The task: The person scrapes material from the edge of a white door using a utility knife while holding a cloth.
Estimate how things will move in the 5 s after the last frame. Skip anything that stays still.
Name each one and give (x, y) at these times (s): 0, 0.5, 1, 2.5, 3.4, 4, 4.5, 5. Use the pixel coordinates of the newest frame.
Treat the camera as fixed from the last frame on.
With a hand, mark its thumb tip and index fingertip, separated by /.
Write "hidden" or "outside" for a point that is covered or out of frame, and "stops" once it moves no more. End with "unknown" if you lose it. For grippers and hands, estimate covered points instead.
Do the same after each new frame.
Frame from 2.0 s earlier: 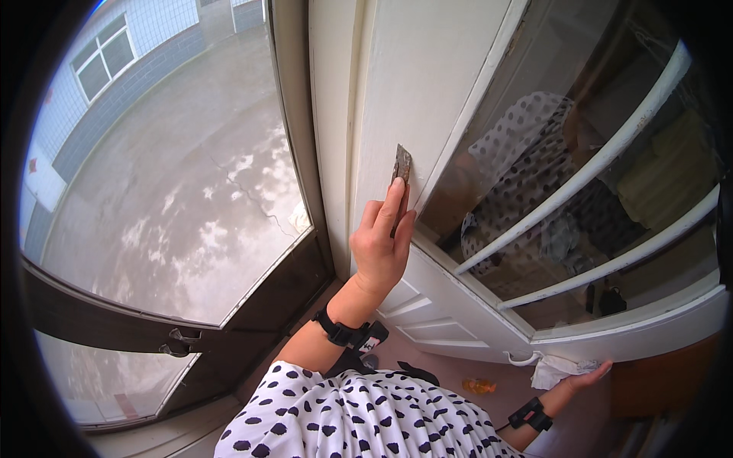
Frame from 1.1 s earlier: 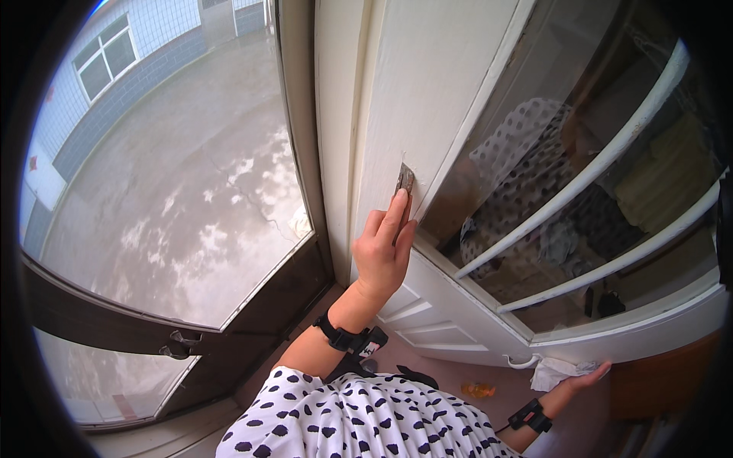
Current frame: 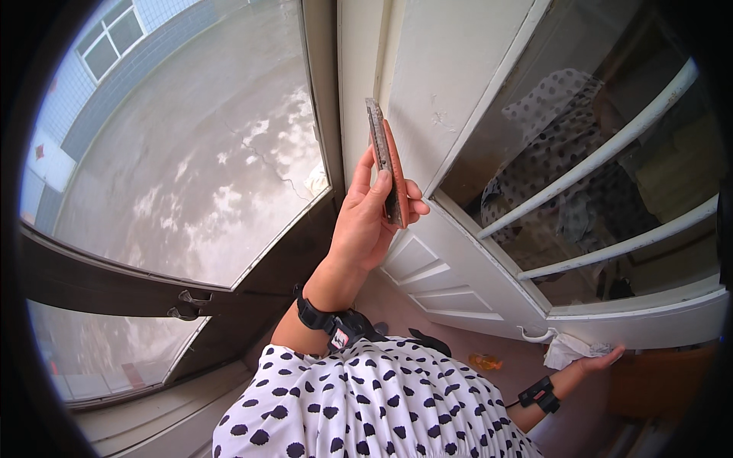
orange and metal utility knife: (387, 164) (400, 146) (401, 155) (428, 162) (428, 147) (429, 139) (435, 128) (416, 143)
left hand: (385, 169)/(387, 142) (399, 179)/(408, 153) (389, 184)/(405, 181) (422, 178)/(428, 153) (421, 165)/(428, 142) (421, 150)/(432, 127) (429, 143)/(436, 120) (409, 159)/(417, 133)

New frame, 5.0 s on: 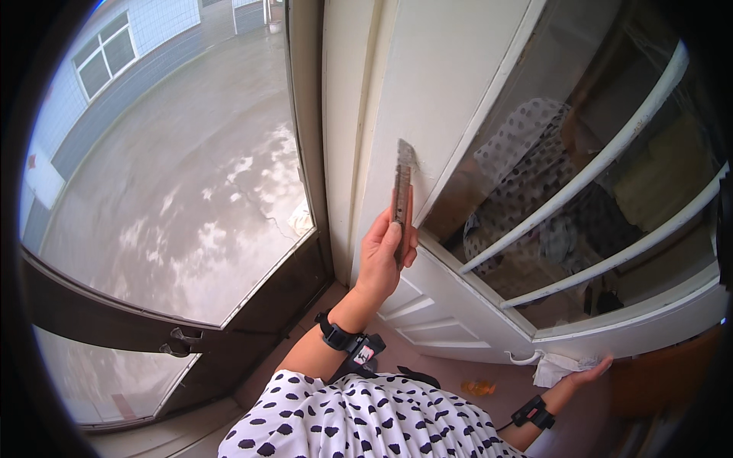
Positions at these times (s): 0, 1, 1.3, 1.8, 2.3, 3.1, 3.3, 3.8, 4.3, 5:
orange and metal utility knife: (402, 203) (397, 222) (411, 223) (415, 220) (415, 222) (418, 210) (424, 208) (422, 189) (418, 208) (429, 195)
left hand: (396, 219)/(402, 193) (391, 237)/(398, 213) (404, 239)/(412, 217) (411, 236)/(417, 214) (410, 238)/(417, 215) (414, 228)/(421, 207) (418, 225)/(426, 204) (415, 211)/(422, 185) (414, 224)/(423, 202) (423, 213)/(432, 189)

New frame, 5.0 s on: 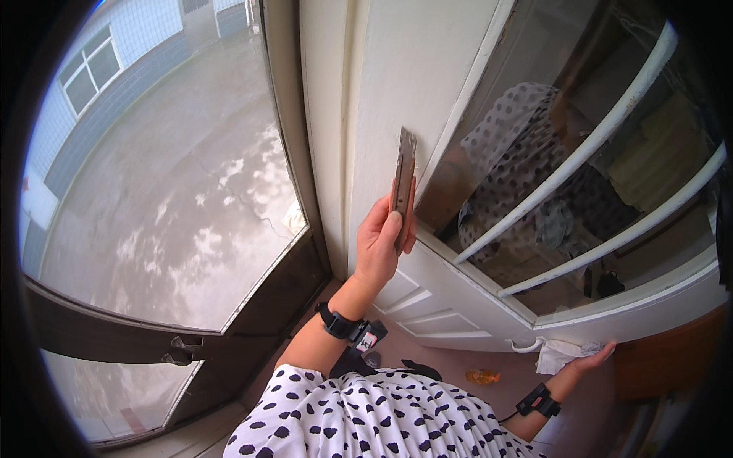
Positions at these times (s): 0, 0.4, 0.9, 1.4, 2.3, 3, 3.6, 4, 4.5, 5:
orange and metal utility knife: (403, 191) (398, 229) (404, 225) (412, 212) (408, 204) (363, 265) (428, 231) (439, 244) (451, 240) (444, 247)
left hand: (397, 212)/(407, 185) (394, 241)/(404, 220) (401, 238)/(408, 217) (406, 228)/(415, 206) (399, 225)/(409, 200) (361, 275)/(367, 266) (419, 248)/(421, 229) (434, 259)/(436, 245) (445, 254)/(448, 241) (438, 259)/(442, 246)

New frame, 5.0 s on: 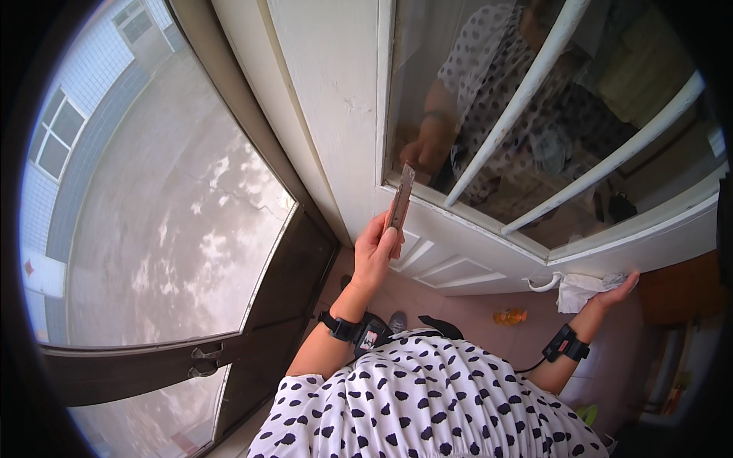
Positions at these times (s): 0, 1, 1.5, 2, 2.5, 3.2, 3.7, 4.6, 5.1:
orange and metal utility knife: (400, 211) (399, 208) (399, 210) (399, 208) (400, 212) (384, 208) stops
left hand: (394, 227)/(398, 209) (394, 227)/(401, 210) (395, 227)/(400, 209) (395, 227)/(401, 211) (395, 228)/(400, 212) (381, 225)/(381, 207) (372, 222)/(371, 201) (378, 228)/(378, 205) (380, 223)/(380, 199)

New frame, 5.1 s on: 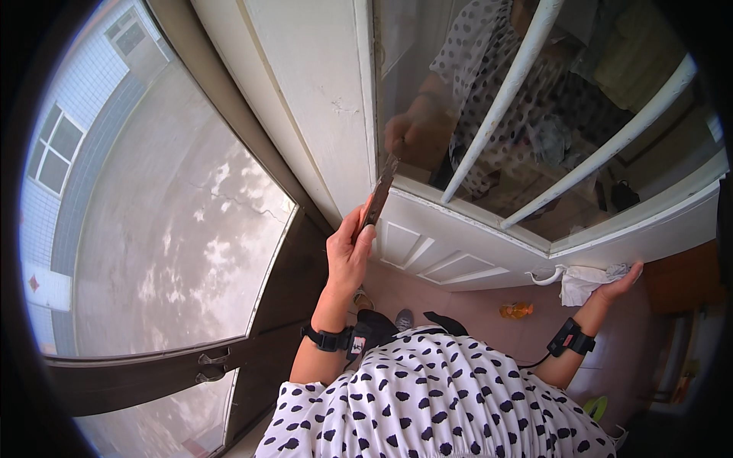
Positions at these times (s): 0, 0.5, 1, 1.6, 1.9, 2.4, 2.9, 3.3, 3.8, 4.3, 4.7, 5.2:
orange and metal utility knife: (374, 205) (382, 202) (377, 206) (386, 208) (373, 221) (376, 220) (382, 213) (413, 217) (438, 207) (409, 193) (343, 215) (294, 111)
left hand: (371, 226)/(370, 203) (372, 225)/(371, 202) (372, 226)/(371, 203) (376, 230)/(376, 205) (368, 239)/(367, 219) (373, 238)/(371, 217) (377, 233)/(376, 212) (402, 236)/(403, 214) (428, 225)/(430, 204) (403, 223)/(404, 190) (335, 264)/(344, 224) (253, 171)/(292, 126)
right hand: (641, 264)/(637, 247) (641, 266)/(638, 250) (640, 266)/(637, 249) (640, 267)/(636, 250) (641, 264)/(638, 249) (640, 265)/(636, 248) (642, 266)/(639, 249) (642, 261)/(639, 245) (648, 257)/(644, 242) (649, 267)/(646, 248) (656, 294)/(651, 272) (660, 282)/(656, 261)

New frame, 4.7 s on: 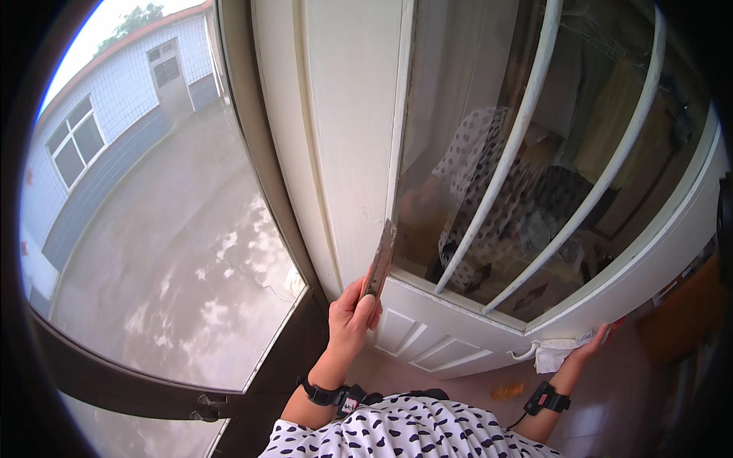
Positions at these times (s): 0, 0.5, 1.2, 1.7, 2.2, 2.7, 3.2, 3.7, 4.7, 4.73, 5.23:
orange and metal utility knife: (378, 273) (370, 219) (246, 146) (200, 172) (204, 161) (208, 150) stops
left hand: (371, 298)/(377, 278) (351, 241)/(366, 225) (230, 176)/(240, 145) (190, 202)/(198, 168) unknown
right hand: (606, 326)/(603, 313) (602, 313)/(602, 302) (558, 335)/(561, 319) (520, 403)/(532, 379) (527, 404)/(537, 378) unknown

